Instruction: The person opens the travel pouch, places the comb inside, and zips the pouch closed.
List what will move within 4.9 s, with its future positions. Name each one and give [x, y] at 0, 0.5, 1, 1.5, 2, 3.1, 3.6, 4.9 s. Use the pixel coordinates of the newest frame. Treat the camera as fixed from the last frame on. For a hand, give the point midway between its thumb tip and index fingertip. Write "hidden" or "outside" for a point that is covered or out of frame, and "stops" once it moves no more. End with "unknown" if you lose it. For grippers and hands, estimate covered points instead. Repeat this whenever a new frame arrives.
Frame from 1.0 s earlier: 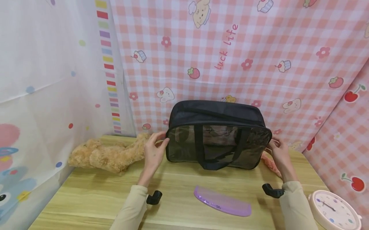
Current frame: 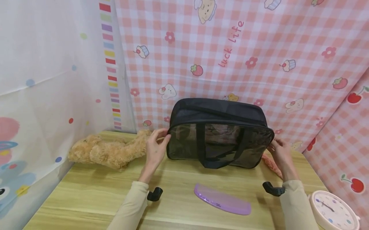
right hand: [263, 136] [267, 134] [273, 128] [271, 122] [268, 120] [247, 109] [234, 105] [199, 103]

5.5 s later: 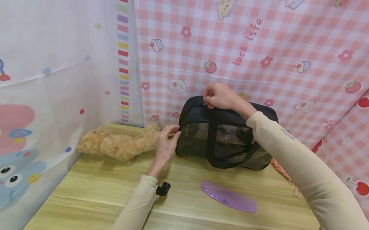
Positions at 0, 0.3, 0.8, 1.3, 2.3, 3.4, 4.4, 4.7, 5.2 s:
purple plastic comb: [229, 197] [229, 197] [229, 197] [229, 197] [229, 197] [229, 193] [230, 190] [232, 188] [240, 176]
right hand: [202, 100] [208, 102] [225, 115] [229, 149] [235, 181] [239, 188] [240, 183] [242, 181] [252, 172]

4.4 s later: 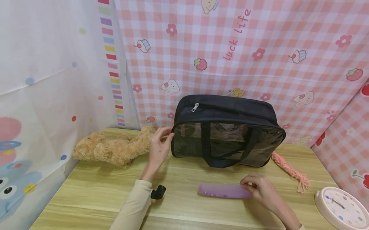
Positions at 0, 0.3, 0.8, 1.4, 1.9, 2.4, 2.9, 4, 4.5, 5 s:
purple plastic comb: [226, 191] [228, 189] [235, 176] [244, 163] [252, 152] [252, 143] [257, 123] [259, 110] [257, 112] [248, 115]
right hand: [238, 183] [239, 180] [249, 171] [259, 159] [270, 147] [273, 136] [275, 117] [277, 102] [273, 105] [252, 110]

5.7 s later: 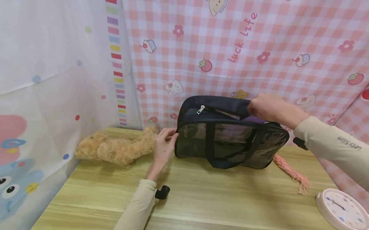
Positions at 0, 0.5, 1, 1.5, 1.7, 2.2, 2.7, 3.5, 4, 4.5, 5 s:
right hand: [249, 114] [253, 116] [252, 115] [229, 106] [215, 104] [197, 111] [198, 114] [205, 111] [206, 108] [215, 109] [228, 111]

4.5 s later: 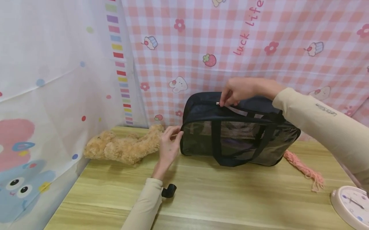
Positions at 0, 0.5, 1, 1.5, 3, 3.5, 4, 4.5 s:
right hand: [220, 106] [233, 108] [241, 108] [248, 108] [275, 110] [287, 115] [291, 117] [294, 123]

